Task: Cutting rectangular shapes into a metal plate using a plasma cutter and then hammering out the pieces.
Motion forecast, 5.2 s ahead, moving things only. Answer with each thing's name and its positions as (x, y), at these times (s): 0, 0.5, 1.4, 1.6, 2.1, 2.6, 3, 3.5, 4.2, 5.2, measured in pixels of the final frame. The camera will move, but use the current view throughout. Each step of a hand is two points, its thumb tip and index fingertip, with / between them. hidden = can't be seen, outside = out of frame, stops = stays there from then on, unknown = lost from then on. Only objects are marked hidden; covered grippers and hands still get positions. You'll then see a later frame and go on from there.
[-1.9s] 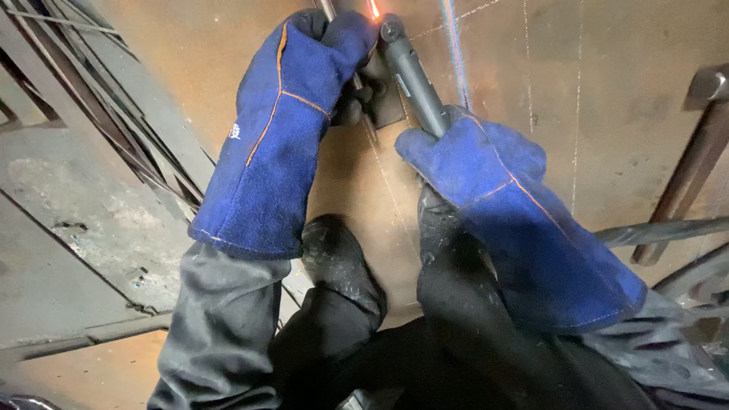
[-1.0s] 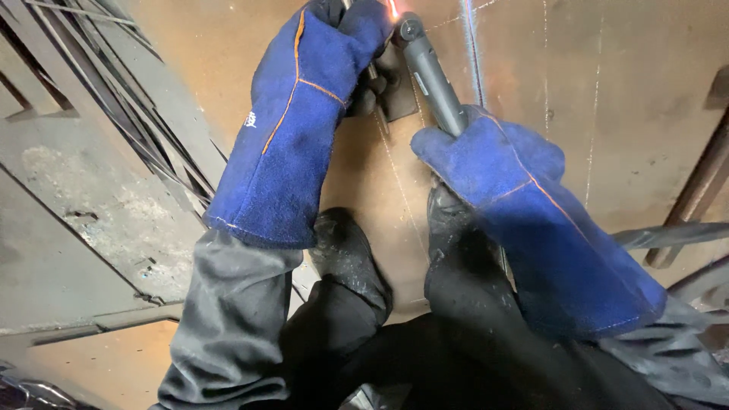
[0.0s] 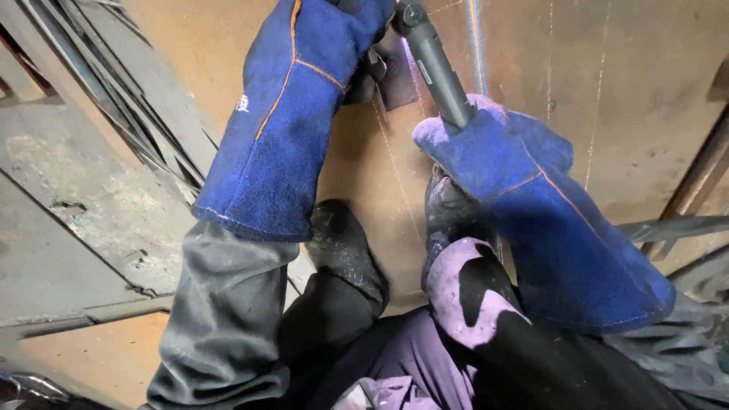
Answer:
plasma cutter torch: (440, 72) (446, 73) (454, 102) (615, 96) (658, 23) outside outside outside outside outside
metal straightedge guide with handle: (380, 48) (383, 47) outside outside outside outside outside outside outside outside
left hand: outside/(367, 40) outside/(376, 37) outside/(375, 8) (378, 0)/(363, 31) outside/(376, 10) outside outside outside outside outside
right hand: (423, 132)/(450, 133) (429, 130)/(460, 128) (441, 178)/(453, 188) (567, 168)/(559, 143) (607, 96)/(590, 79) (655, 69)/(636, 58) (666, 46)/(633, 40) (688, 22)/(651, 16) outside outside

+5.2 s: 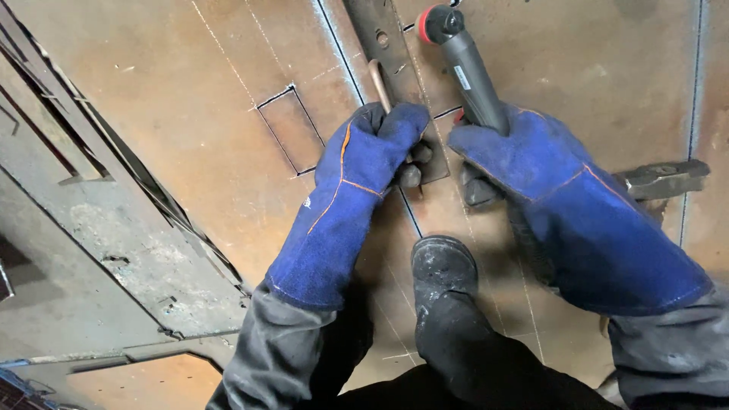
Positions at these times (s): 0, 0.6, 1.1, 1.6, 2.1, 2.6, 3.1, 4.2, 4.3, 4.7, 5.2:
plasma cutter torch: (474, 82) (523, 153) (498, 119) (411, 30) (403, 34) (441, 99) hidden (464, 75) (455, 84) (441, 94) (441, 93)
left hand: (421, 110)/(419, 134) (417, 110)/(415, 124) (417, 111)/(415, 125) (419, 111)/(418, 129) (419, 111)/(417, 130) (414, 110)/(415, 131) (415, 110)/(410, 138) (415, 110)/(408, 124) (415, 111)/(403, 118) (418, 115)/(407, 124) (415, 110)/(409, 112)
right hand: (456, 135)/(460, 149) (496, 196)/(489, 199) (481, 166)/(472, 167) (475, 111)/(459, 104) (413, 105)/(447, 69) (433, 170)/(465, 166) unknown

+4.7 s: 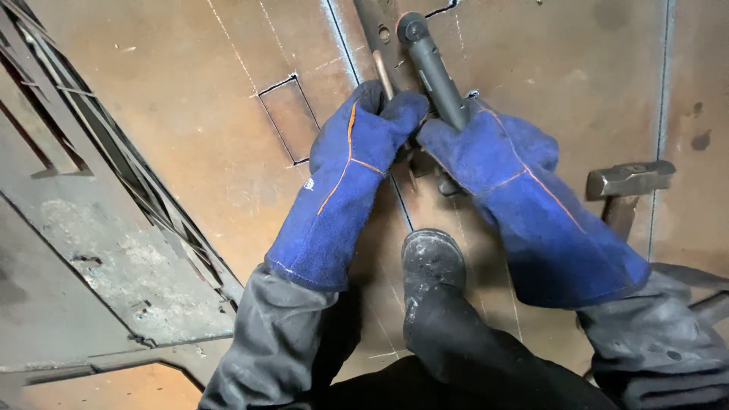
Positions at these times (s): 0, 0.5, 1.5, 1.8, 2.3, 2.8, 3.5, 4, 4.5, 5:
plasma cutter torch: (440, 84) (440, 84) (442, 93) (443, 95) (441, 95) (440, 99) (442, 102) (447, 106) (450, 112) (454, 121)
left hand: (419, 101)/(406, 113) (417, 96)/(409, 101) (422, 116)/(422, 115) (415, 118)/(417, 115) (414, 116)/(417, 114) (417, 113)/(417, 111) (410, 113)/(414, 110) (413, 108)/(414, 108) (420, 109)/(415, 108) (388, 120)/(374, 125)
right hand: (417, 127)/(441, 128) (416, 124)/(446, 135) (418, 129)/(445, 149) (424, 135)/(447, 151) (428, 139)/(444, 151) (428, 143)/(444, 150) (429, 144)/(447, 159) (434, 149)/(451, 158) (435, 155)/(462, 160) (439, 162)/(464, 155)

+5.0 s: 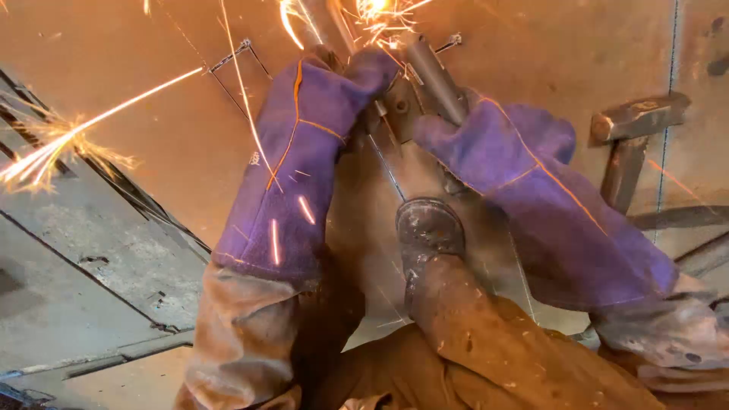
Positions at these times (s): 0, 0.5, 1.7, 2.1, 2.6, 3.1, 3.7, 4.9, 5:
plasma cutter torch: (436, 79) (432, 73) (435, 79) (435, 80) (438, 85) (438, 85) (439, 87) (442, 96) (442, 97)
left hand: (366, 84)/(352, 92) (395, 64)/(396, 64) (389, 63)/(389, 62) (394, 62)/(393, 61) (393, 62)/(394, 61) (394, 64)/(393, 63) (394, 66)/(394, 64) (395, 59)/(394, 59) (394, 59)/(394, 59)
right hand: (423, 129)/(452, 117) (421, 124)/(445, 123) (424, 131)/(445, 129) (423, 132)/(445, 130) (424, 132)/(452, 130) (426, 136)/(451, 113) (425, 134)/(445, 118) (435, 147)/(444, 148) (436, 148)/(441, 150)

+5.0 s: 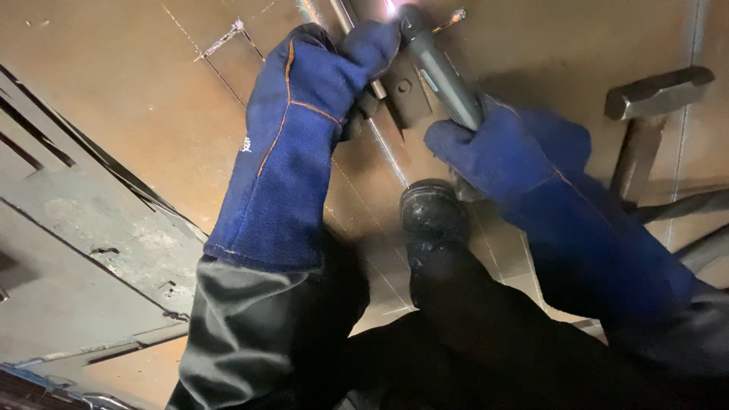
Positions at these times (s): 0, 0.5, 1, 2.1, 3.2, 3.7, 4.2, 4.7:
plasma cutter torch: (444, 80) (444, 81) (450, 85) (453, 90) (468, 93) (479, 83) (475, 99) (472, 103)
metal straightedge guide with handle: (366, 16) (362, 16) (362, 16) (391, 65) (399, 67) (397, 69) (396, 69) (405, 78)
left hand: (396, 42)/(395, 42) (391, 44)/(389, 42) (390, 46)/(387, 46) (416, 33)/(410, 36) (382, 82)/(373, 87) (373, 80)/(363, 88) (352, 82)/(342, 94) (349, 26)/(334, 56)
right hand: (438, 134)/(444, 136) (435, 135)/(442, 144) (444, 139)/(448, 142) (447, 140)/(462, 156) (460, 147)/(468, 160) (465, 143)/(488, 168) (462, 150)/(483, 170) (458, 150)/(477, 172)

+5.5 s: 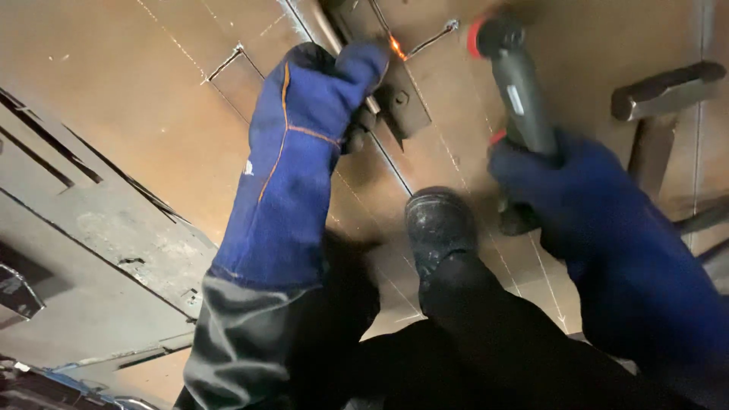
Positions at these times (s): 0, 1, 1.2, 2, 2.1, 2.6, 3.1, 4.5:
plasma cutter torch: (522, 102) (545, 91) (567, 73) (587, 72) (595, 74) (677, 84) (607, 68) (582, 60)
metal straightedge guide with handle: (360, 32) (367, 16) (382, 6) (414, 56) (422, 54) outside outside outside
left hand: (377, 47)/(354, 79) (386, 55)/(376, 77) (406, 44)/(392, 71) (436, 95)/(426, 108) (447, 85)/(451, 88) outside (427, 13)/(449, 17) (431, 38)/(443, 38)
right hand: (494, 158)/(495, 156) (522, 148)/(517, 133) (537, 132)/(529, 118) (554, 131)/(542, 122) (561, 136)/(548, 123) (584, 161)/(574, 138) (570, 133)/(560, 111) (550, 125)/(548, 107)

